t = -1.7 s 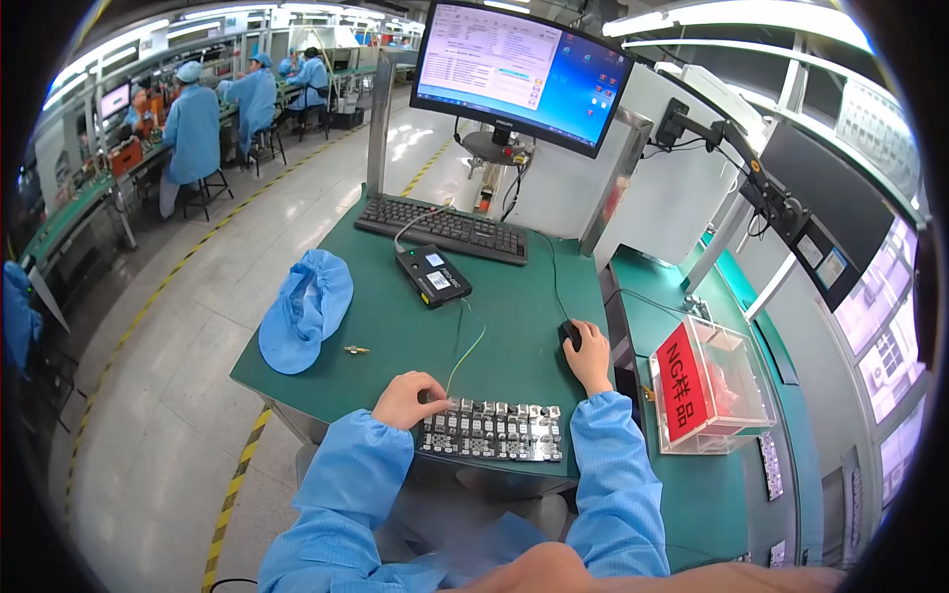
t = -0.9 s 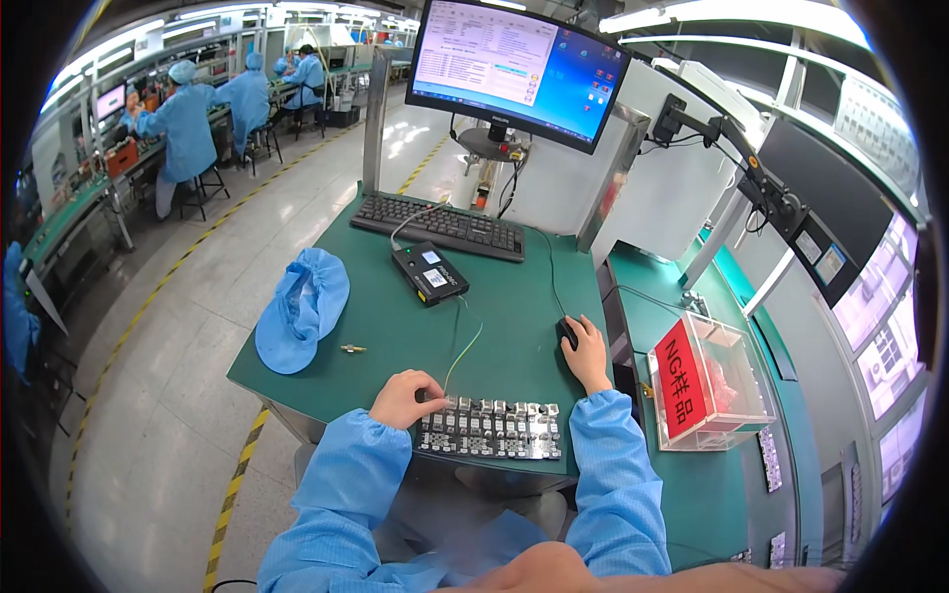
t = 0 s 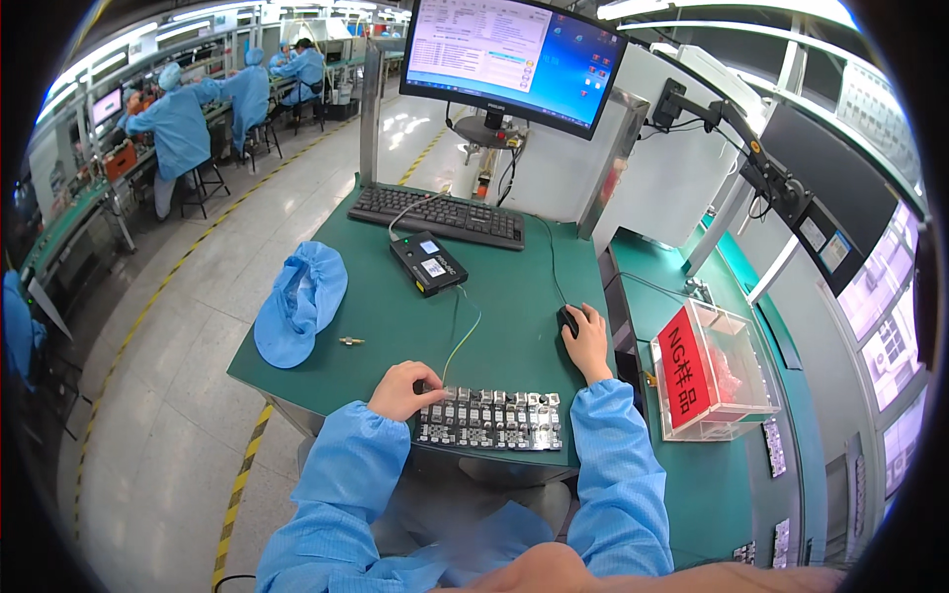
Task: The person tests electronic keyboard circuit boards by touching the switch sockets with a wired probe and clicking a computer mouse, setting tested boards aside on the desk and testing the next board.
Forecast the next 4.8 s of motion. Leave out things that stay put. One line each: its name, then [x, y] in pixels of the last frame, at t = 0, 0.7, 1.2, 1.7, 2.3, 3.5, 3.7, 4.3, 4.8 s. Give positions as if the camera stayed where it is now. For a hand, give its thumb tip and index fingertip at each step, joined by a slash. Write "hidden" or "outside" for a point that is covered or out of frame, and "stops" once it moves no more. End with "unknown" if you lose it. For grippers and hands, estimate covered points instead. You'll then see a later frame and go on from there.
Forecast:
thin yellow-green wired test probe: [454, 354] [452, 353] [451, 352] [465, 342] [469, 319] [497, 342] [493, 344] [500, 338] [501, 341]

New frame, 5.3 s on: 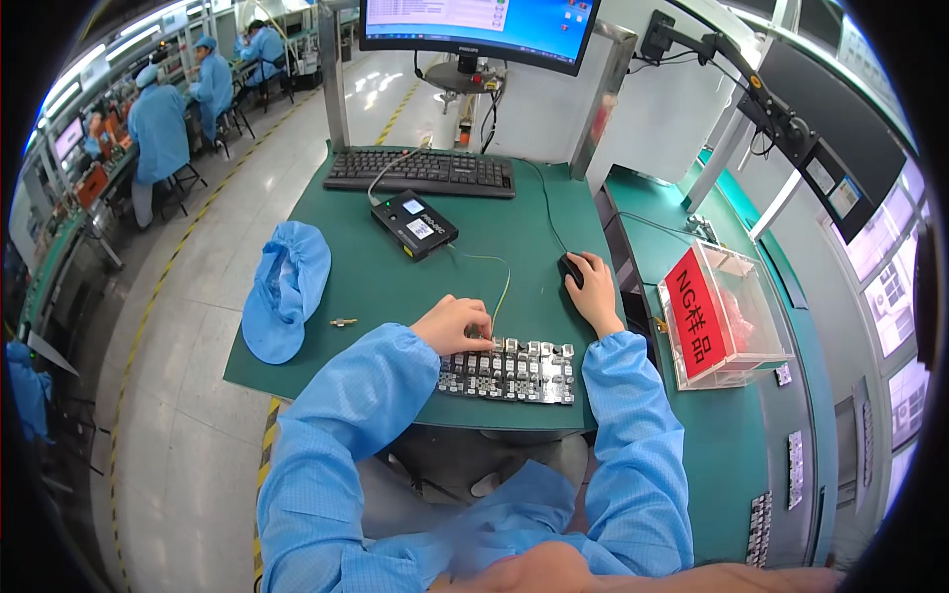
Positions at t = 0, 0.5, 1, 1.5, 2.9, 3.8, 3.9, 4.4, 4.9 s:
left hand: [492, 350]/[479, 342] [492, 346]/[493, 318] [496, 348]/[502, 310] [495, 350]/[504, 319] unknown
right hand: [570, 277]/[571, 254] [571, 277]/[572, 255] [639, 272]/[647, 267] [624, 271]/[629, 282] [613, 267]/[611, 283] [567, 269]/[569, 249] stops

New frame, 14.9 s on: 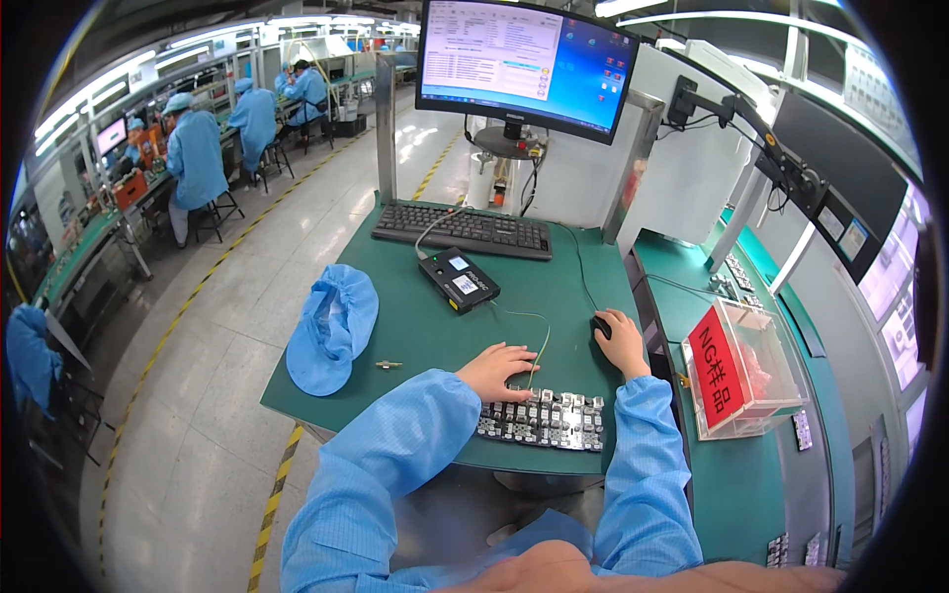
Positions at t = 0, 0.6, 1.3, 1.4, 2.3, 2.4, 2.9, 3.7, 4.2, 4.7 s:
thin yellow-green wired test probe: hidden hidden [538, 355] [539, 358] [557, 360] stops

